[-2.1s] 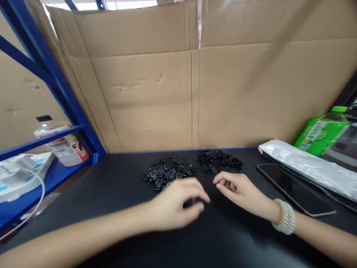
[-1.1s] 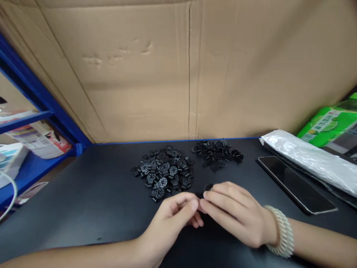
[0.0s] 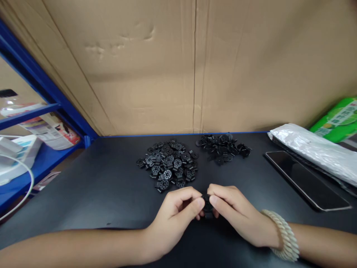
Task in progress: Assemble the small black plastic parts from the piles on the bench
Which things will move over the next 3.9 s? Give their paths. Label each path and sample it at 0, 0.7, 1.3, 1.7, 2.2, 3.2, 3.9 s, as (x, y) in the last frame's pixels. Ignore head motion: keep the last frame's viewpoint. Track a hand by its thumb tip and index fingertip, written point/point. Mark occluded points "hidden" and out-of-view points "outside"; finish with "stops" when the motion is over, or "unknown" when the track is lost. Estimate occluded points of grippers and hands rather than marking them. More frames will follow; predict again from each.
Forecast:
small black plastic part: (207, 205) (189, 171) hidden hidden hidden hidden hidden
small black plastic part: hidden hidden hidden (226, 161) (213, 182) (205, 199) (196, 168)
left hand: (206, 200)/(206, 216) (186, 169)/(192, 164) (194, 181)/(202, 182) (205, 219)/(218, 219) (202, 206)/(203, 184) (204, 192)/(200, 189) (217, 243)/(204, 242)
right hand: (207, 196)/(218, 215) (209, 189)/(212, 207) (213, 177)/(217, 188) (222, 159)/(227, 163) (212, 175)/(210, 177) (205, 191)/(213, 210) (199, 162)/(207, 177)

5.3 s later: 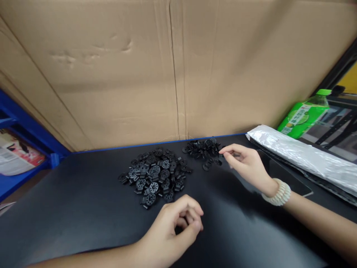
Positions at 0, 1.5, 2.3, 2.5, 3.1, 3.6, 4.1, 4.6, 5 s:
small black plastic part: (220, 157) (197, 212) (168, 167) hidden hidden hidden hidden hidden hidden
small black plastic part: hidden (207, 166) (207, 166) (207, 166) (212, 175) (194, 203) (199, 213) (199, 215) (185, 193)
left hand: (202, 223)/(202, 218) (197, 206)/(197, 208) (169, 173)/(176, 166) (189, 216)/(202, 210) (194, 224)/(203, 209) (190, 201)/(189, 197) (199, 210)/(197, 205) (200, 209)/(196, 207) (184, 188)/(186, 187)
right hand: (223, 155)/(218, 155) (195, 202)/(204, 215) (201, 191)/(203, 202) (211, 173)/(213, 176) (209, 175)/(209, 174) (201, 211)/(199, 210) (195, 208)/(206, 211) (197, 208)/(208, 215) (199, 201)/(200, 208)

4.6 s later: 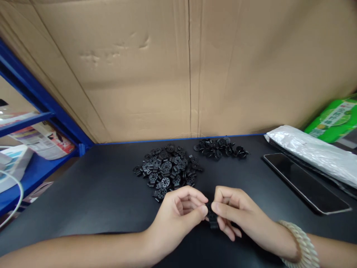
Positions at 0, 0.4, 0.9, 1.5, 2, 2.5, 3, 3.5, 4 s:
small black plastic part: (211, 215) (197, 191) (178, 165) hidden hidden hidden hidden hidden hidden
small black plastic part: (242, 153) (242, 153) (242, 153) (242, 153) (242, 153) (241, 154) (238, 155) (215, 188) (206, 199)
left hand: (212, 209)/(207, 206) (195, 185)/(198, 185) (176, 158)/(181, 159) (204, 225)/(217, 229) (204, 224)/(218, 230) (204, 223)/(218, 230) (204, 226)/(218, 231) (216, 205)/(218, 204) (206, 195)/(203, 207)
right hand: (209, 207)/(219, 215) (211, 200)/(211, 208) (211, 202)/(213, 208) (253, 148)/(249, 147) (253, 152)/(239, 144) (248, 150)/(242, 152) (245, 153)/(239, 154) (229, 212)/(214, 215) (218, 217)/(210, 220)

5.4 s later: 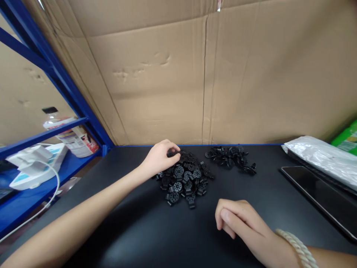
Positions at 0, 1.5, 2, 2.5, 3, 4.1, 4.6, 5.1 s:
small black plastic part: (250, 170) (247, 160) (214, 202) (214, 201) (218, 213) (217, 212) (202, 185) hidden
left hand: (179, 154)/(180, 154) (221, 242)/(235, 241) (212, 195)/(214, 204) (215, 203)/(210, 213) (219, 207)/(214, 221) (217, 205)/(215, 222) (202, 174)/(201, 186) (196, 179)/(202, 174)
right hand: (219, 208)/(224, 235) (246, 154)/(247, 158) (224, 206)/(226, 213) (219, 205)/(214, 194) (217, 205)/(220, 209) (218, 205)/(228, 223) (222, 200)/(223, 215) (229, 180)/(230, 198)

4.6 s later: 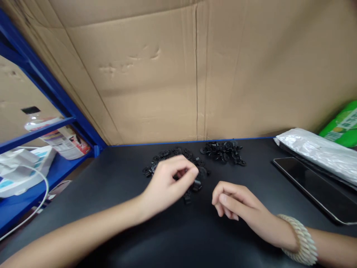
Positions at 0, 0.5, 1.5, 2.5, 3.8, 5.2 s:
small black plastic part: (240, 162) (240, 162) (221, 183) (213, 208) hidden hidden
left hand: (196, 170)/(195, 182) (190, 175)/(196, 170) (218, 215)/(220, 205) (209, 203)/(208, 228) (207, 222)/(216, 233) (217, 219)/(220, 227)
right hand: (216, 195)/(218, 209) (223, 175)/(224, 192) (227, 174)/(229, 180) (213, 200)/(224, 215) (232, 160)/(231, 170) (244, 141)/(243, 140)

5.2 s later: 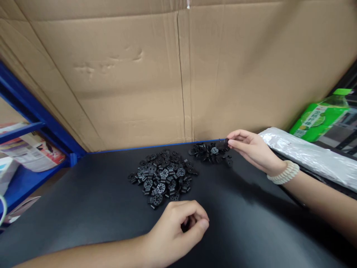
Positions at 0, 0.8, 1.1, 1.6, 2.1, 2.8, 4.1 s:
small black plastic part: (223, 144) (201, 210) (201, 206) (201, 211) (202, 214) (154, 151) hidden
left hand: (204, 220)/(207, 228) (198, 210)/(203, 206) (198, 205)/(194, 202) (196, 205)/(195, 219) (199, 205)/(196, 219) (155, 148)/(153, 155) (208, 248)/(222, 251)
right hand: (227, 142)/(226, 140) (201, 195)/(196, 210) (198, 196)/(198, 207) (200, 200)/(205, 210) (200, 201)/(207, 212) (204, 186)/(205, 203) (233, 161)/(227, 158)

